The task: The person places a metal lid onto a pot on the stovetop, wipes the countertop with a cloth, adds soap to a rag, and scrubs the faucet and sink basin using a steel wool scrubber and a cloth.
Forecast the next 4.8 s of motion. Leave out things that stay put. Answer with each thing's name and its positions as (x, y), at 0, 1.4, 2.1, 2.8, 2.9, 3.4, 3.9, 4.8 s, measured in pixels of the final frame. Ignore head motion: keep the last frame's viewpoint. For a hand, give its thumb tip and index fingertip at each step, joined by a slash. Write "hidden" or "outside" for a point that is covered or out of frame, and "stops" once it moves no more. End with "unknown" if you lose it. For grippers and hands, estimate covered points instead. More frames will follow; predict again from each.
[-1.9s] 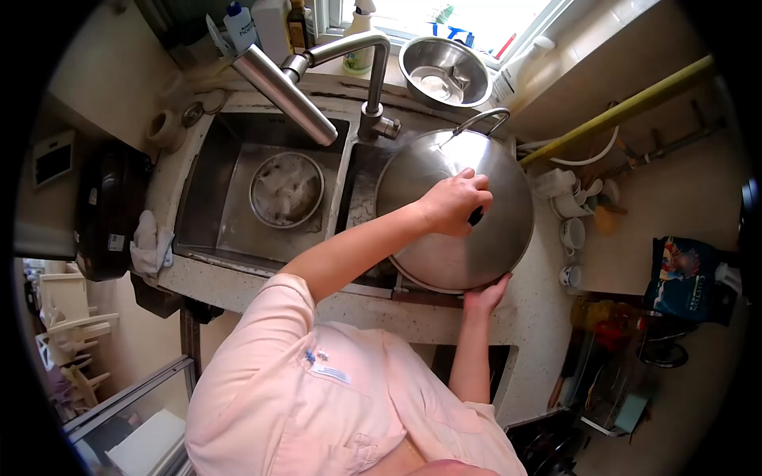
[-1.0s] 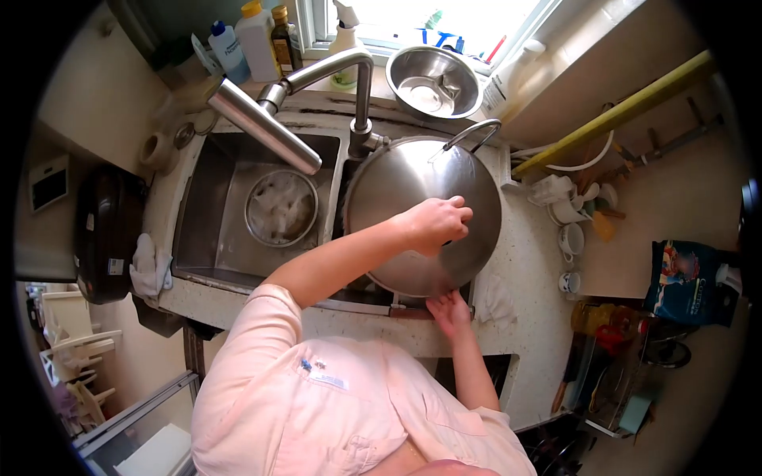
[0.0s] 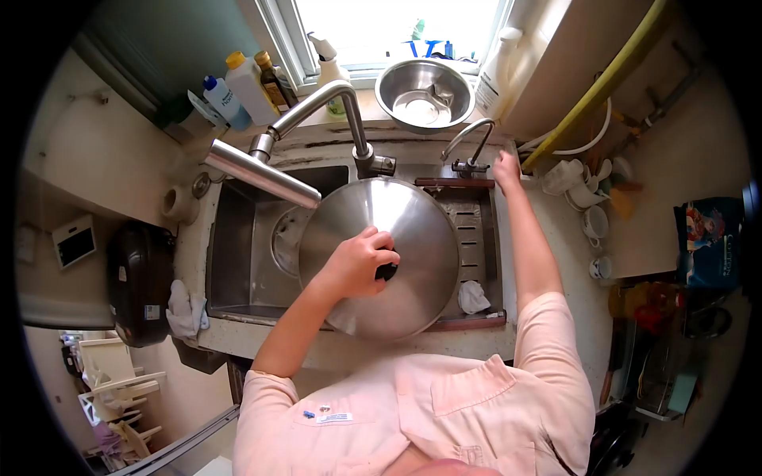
large steel pot lid with black knob: (379, 258) (348, 283) (363, 283) (393, 331) (398, 337) (420, 370) (428, 390) (416, 333)
left hand: (381, 277)/(394, 263) (334, 296)/(345, 285) (335, 299)/(344, 290) (345, 324)/(335, 281) (351, 331)/(339, 283) (346, 341)/(356, 329) (356, 354)/(356, 348) (340, 355)/(348, 345)
right hand: (495, 159)/(494, 156) (487, 167)/(489, 162) (465, 252)/(443, 258) (487, 315)/(451, 315) (482, 340)/(452, 329) (458, 400)/(457, 389) (463, 454)/(465, 435) (498, 347)/(500, 331)

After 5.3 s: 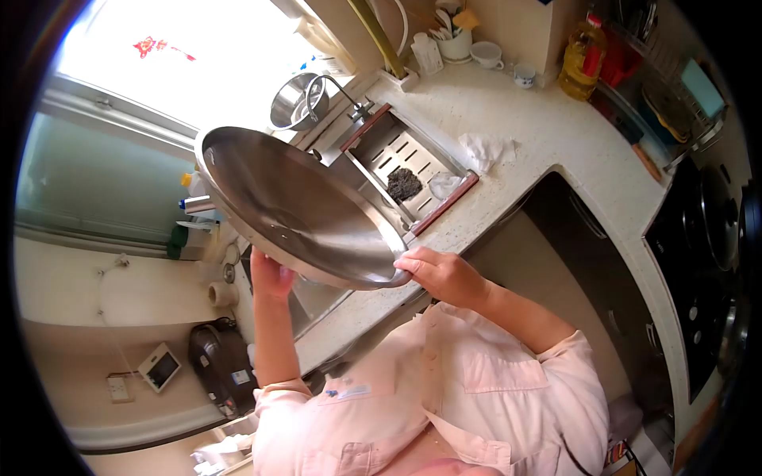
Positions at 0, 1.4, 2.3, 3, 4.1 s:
large steel pot lid with black knob: (300, 212) (321, 195) (299, 206) (263, 196) (289, 174)
left hand: (260, 234)/(274, 223) (272, 215)/(284, 215) (269, 212)/(281, 213) (219, 213)/(237, 202) (241, 195)/(261, 194)
right hand: (409, 275)/(402, 263) (411, 277)/(411, 267) (383, 297)/(393, 287) (427, 181)/(424, 176) (360, 270)/(364, 278)

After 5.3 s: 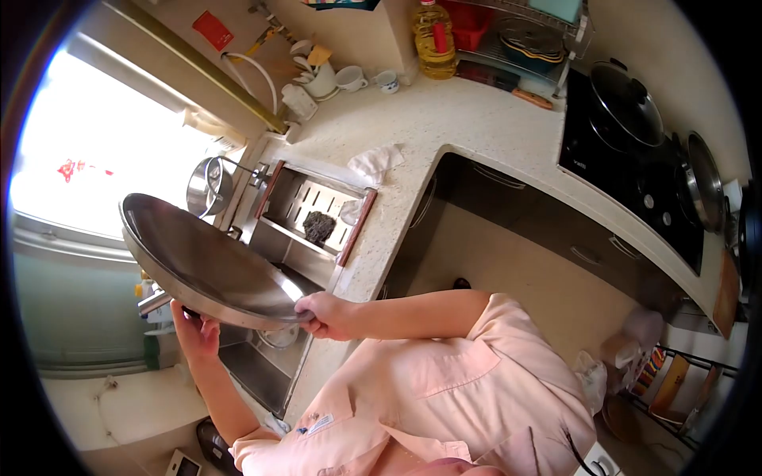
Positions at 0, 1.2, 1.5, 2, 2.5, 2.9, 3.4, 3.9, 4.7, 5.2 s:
large steel pot lid with black knob: (217, 264) (216, 270) (173, 282) (200, 283) (214, 276) (213, 277) (212, 276) stops
left hand: (177, 296)/(188, 291) (182, 304)/(190, 305) (153, 318)/(165, 312) (180, 322)/(186, 318) (192, 311)/(198, 307) (193, 309)/(200, 304) (194, 307)/(202, 301) stops
right hand: (297, 307)/(302, 311) (295, 306)/(300, 314) (270, 254)/(282, 267) (429, 253)/(428, 251) (517, 314)/(517, 315) (508, 298)/(507, 299) (515, 317)/(513, 318) (511, 317)/(510, 318) (507, 313)/(506, 314) (506, 311)/(506, 310)

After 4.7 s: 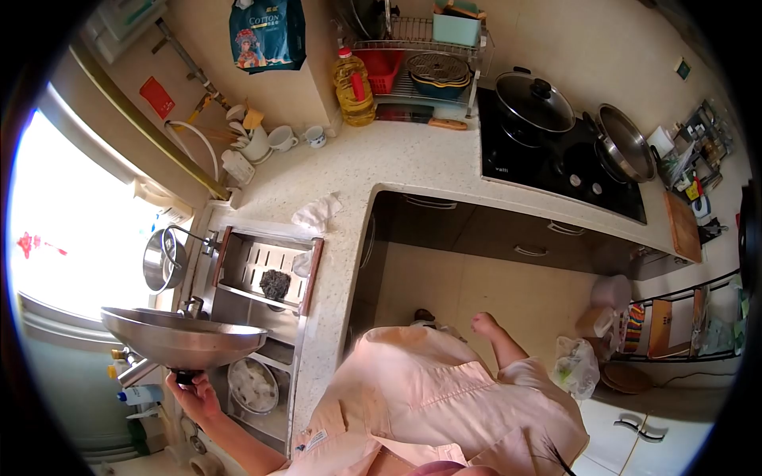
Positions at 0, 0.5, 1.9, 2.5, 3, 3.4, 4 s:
large steel pot lid with black knob: (182, 339) (181, 339) (216, 312) (529, 273) (625, 276) (644, 305) (662, 267)
left hand: (172, 371)/(177, 363) (170, 371)/(177, 362) (290, 321)/(303, 316) (549, 293)/(545, 291) (626, 248)/(624, 253) (646, 279)/(644, 282) (666, 256)/(662, 255)
right hand: (472, 322)/(472, 323) (471, 320)/(471, 320) (476, 327)/(473, 325) (601, 324)/(591, 316) (647, 328)/(647, 320) (662, 340)/(662, 336) (686, 298)/(685, 293)

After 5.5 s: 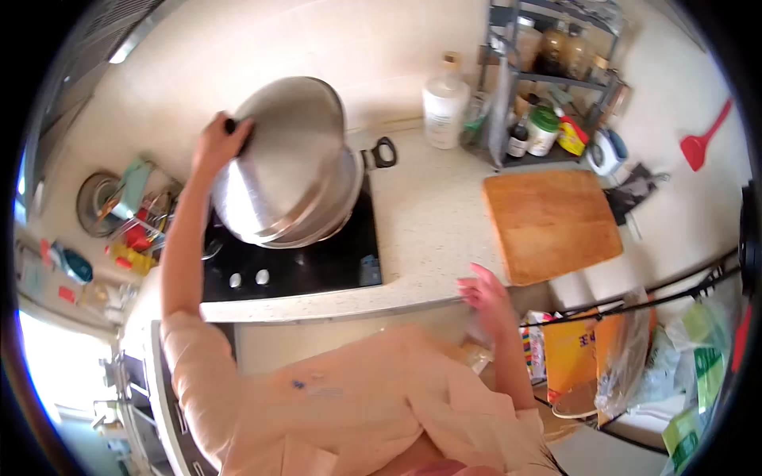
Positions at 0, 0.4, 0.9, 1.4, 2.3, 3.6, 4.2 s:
large steel pot lid with black knob: (280, 161) (301, 183) (304, 188) (295, 185) stops
left hand: (247, 123)/(230, 126) (289, 146)/(274, 141) (291, 156)/(276, 150) (317, 163)/(308, 162) (313, 384)/(306, 381) (234, 428)/(236, 431) (209, 448)/(210, 448)
right hand: (479, 281)/(473, 268) (516, 320)/(514, 310) (514, 325)/(514, 315) (491, 355)/(490, 351) (478, 345)/(480, 341) (346, 367)/(350, 364) (185, 371)/(185, 369)

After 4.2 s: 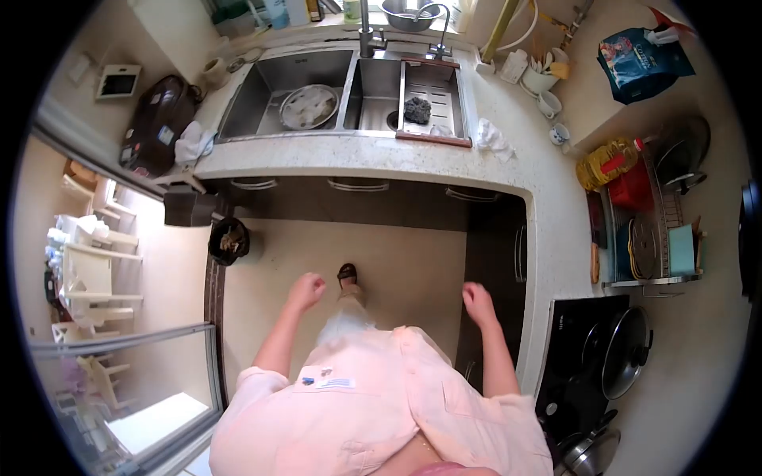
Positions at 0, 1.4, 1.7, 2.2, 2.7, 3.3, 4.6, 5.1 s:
small thin white wiping cloth: (492, 138) (442, 138) (355, 122) (424, 127) (386, 127) (303, 123) (214, 118) (212, 128)
left hand: (322, 288)/(321, 285) (309, 210)/(309, 212) (280, 208)/(281, 208) (237, 202)/(239, 203) (262, 206)/(263, 206) (243, 202)/(246, 202) (187, 154)/(185, 147) (194, 149)/(189, 134)
right hand: (466, 291)/(466, 285) (448, 147)/(451, 139) (356, 134)/(360, 126) (439, 131)/(440, 126) (385, 139)/(389, 135) (301, 136)/(304, 130) (221, 129)/(222, 122) (222, 139)/(221, 135)

